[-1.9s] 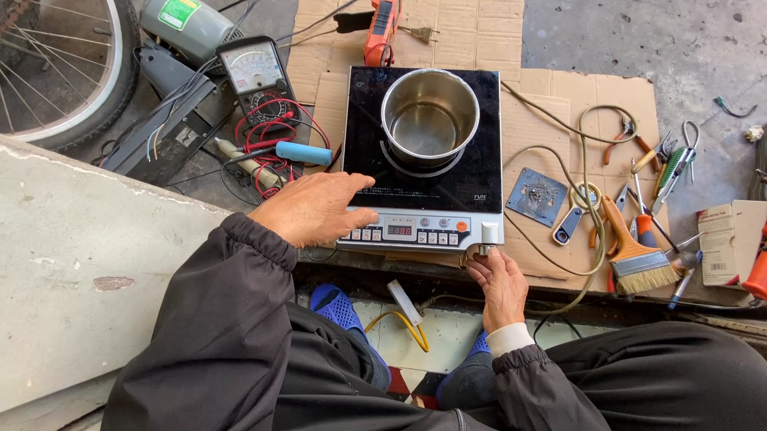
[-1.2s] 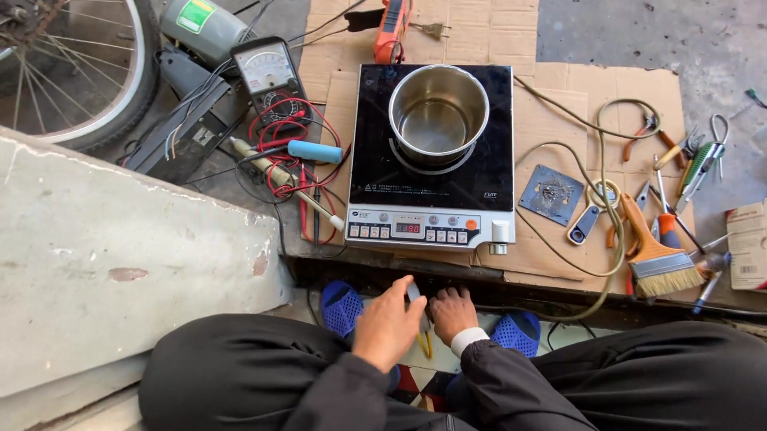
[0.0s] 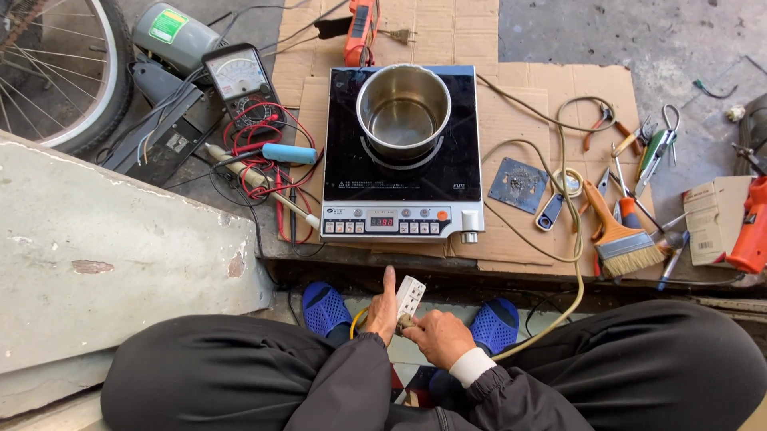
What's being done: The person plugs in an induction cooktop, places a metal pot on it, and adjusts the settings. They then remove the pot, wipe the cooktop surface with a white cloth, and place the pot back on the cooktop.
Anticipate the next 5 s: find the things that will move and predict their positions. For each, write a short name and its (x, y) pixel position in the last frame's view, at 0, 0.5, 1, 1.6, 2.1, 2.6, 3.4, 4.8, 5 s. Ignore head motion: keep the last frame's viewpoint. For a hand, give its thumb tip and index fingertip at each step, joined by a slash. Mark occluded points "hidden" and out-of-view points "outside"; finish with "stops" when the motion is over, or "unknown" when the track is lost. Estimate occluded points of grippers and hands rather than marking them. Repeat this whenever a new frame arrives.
white power strip: (409, 302) (395, 297) (404, 300) (406, 298) (407, 293) (401, 317) (378, 284) stops
cooktop plug with olive cord: (407, 322) (411, 316) (416, 311) (411, 309) (407, 307) (410, 313) (391, 282) stops
left hand: (390, 270)/(406, 312) (377, 269)/(410, 295) (398, 266)/(417, 307) (399, 268)/(411, 315) (395, 271)/(404, 312) (397, 280)/(382, 266) (342, 183)/(342, 153) (325, 200)/(326, 171) (320, 200)/(322, 170)
right hand: (405, 330)/(433, 344) (413, 323)/(432, 342) (416, 319)/(428, 331) (416, 317)/(426, 325) (411, 315)/(419, 322) (413, 316)/(411, 312) (419, 276)/(418, 269) (411, 275)/(419, 273) (410, 276)/(416, 271)

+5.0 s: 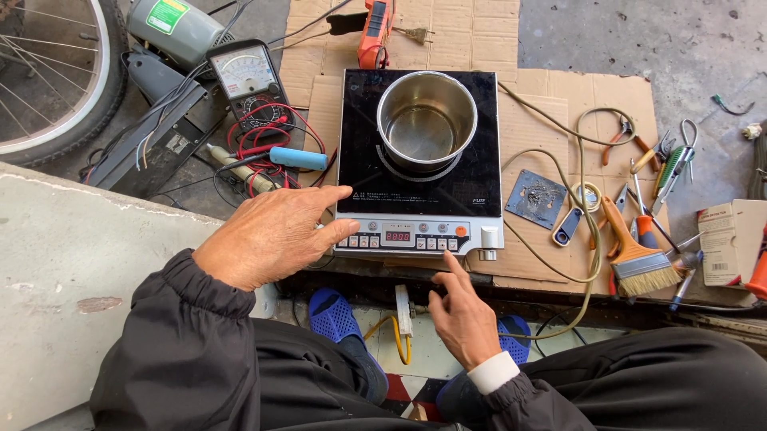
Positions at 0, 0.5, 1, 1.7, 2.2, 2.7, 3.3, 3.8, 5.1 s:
right hand: (431, 296)/(435, 290) (496, 253)/(492, 255) (487, 251)/(492, 252) (484, 252)/(494, 253) (486, 250)/(498, 253) (486, 252)/(495, 254) (489, 251)/(491, 254) (491, 251)/(492, 253) (479, 254)/(495, 253)

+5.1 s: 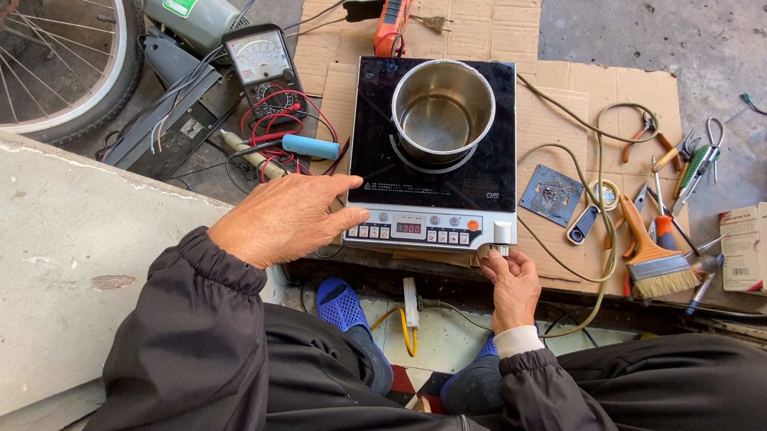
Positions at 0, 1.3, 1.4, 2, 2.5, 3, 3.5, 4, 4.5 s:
right hand: (490, 249)/(506, 249) (497, 249)/(510, 250) (499, 249)/(508, 250) (513, 254)/(505, 250) (502, 248)/(502, 250) stops

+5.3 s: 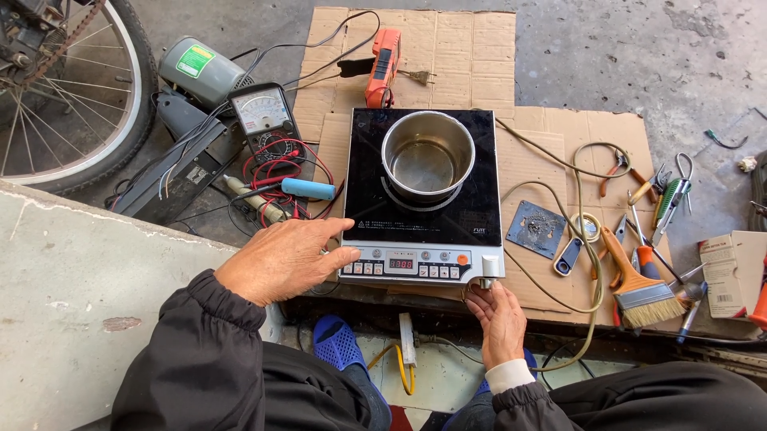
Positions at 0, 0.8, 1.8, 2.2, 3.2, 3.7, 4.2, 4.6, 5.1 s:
right hand: (499, 283)/(490, 279) (501, 284)/(489, 279) (502, 284)/(489, 278) (502, 284)/(488, 278) (504, 284)/(489, 277) (503, 285)/(489, 279) (506, 286)/(489, 281) (506, 297)/(488, 297) (495, 285)/(487, 281)

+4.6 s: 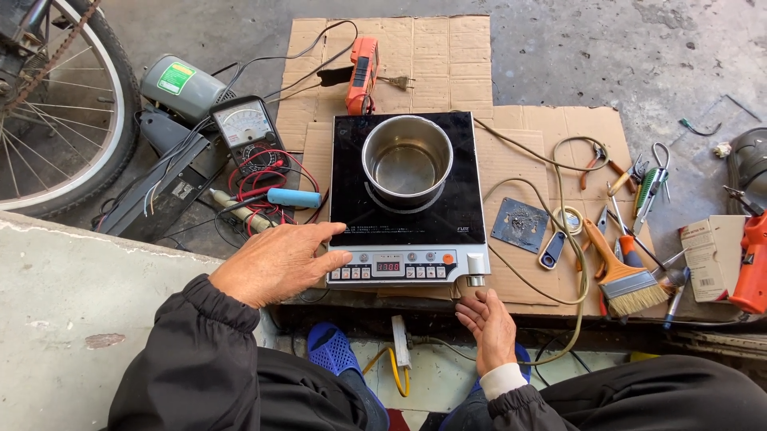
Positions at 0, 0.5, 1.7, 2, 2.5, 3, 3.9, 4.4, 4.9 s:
white power strip: (400, 341) (400, 341) (400, 341) (400, 341) (404, 341) (407, 342) (424, 365) stops
cooktop plug with olive cord: (416, 340) (416, 340) (416, 340) (416, 340) (416, 345) (415, 349) (434, 374) (432, 368) (430, 362)
left hand: (346, 255)/(343, 227) (339, 255)/(337, 228) (338, 256)/(334, 230) (340, 254)/(336, 227) (413, 321)/(396, 311) (411, 304)/(408, 348) (412, 342)/(397, 340) (419, 354)/(403, 333) (324, 256)/(285, 193)
right hand: (494, 291)/(478, 292) (483, 280)/(476, 277) (470, 282)/(484, 281) (465, 302)/(475, 300) (428, 345)/(426, 349) (422, 353)/(427, 359) (436, 395)/(432, 385) (441, 376)/(437, 347) (543, 280)/(544, 218)

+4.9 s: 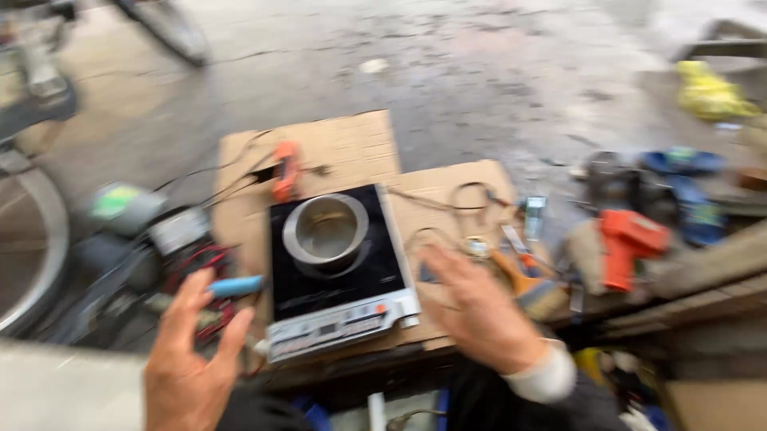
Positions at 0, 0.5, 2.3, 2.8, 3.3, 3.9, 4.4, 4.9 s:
steel pot: (325, 233) (325, 233) (325, 233) (329, 231) (328, 231) (296, 181) (295, 207) (333, 248)
crumpled white cloth: hidden (667, 423) (643, 424) hidden hidden (579, 339) (419, 258) (381, 271)
left hand: (246, 318)/(206, 274) (305, 279)/(281, 237) (314, 263)/(286, 245) (305, 242)/(289, 244) (297, 245)/(305, 251) (257, 200)/(268, 206) (253, 223)/(261, 213) (286, 261)/(292, 244)
right hand: (432, 301)/(417, 252) (385, 326)/(386, 312) (639, 427)/(642, 416) unknown

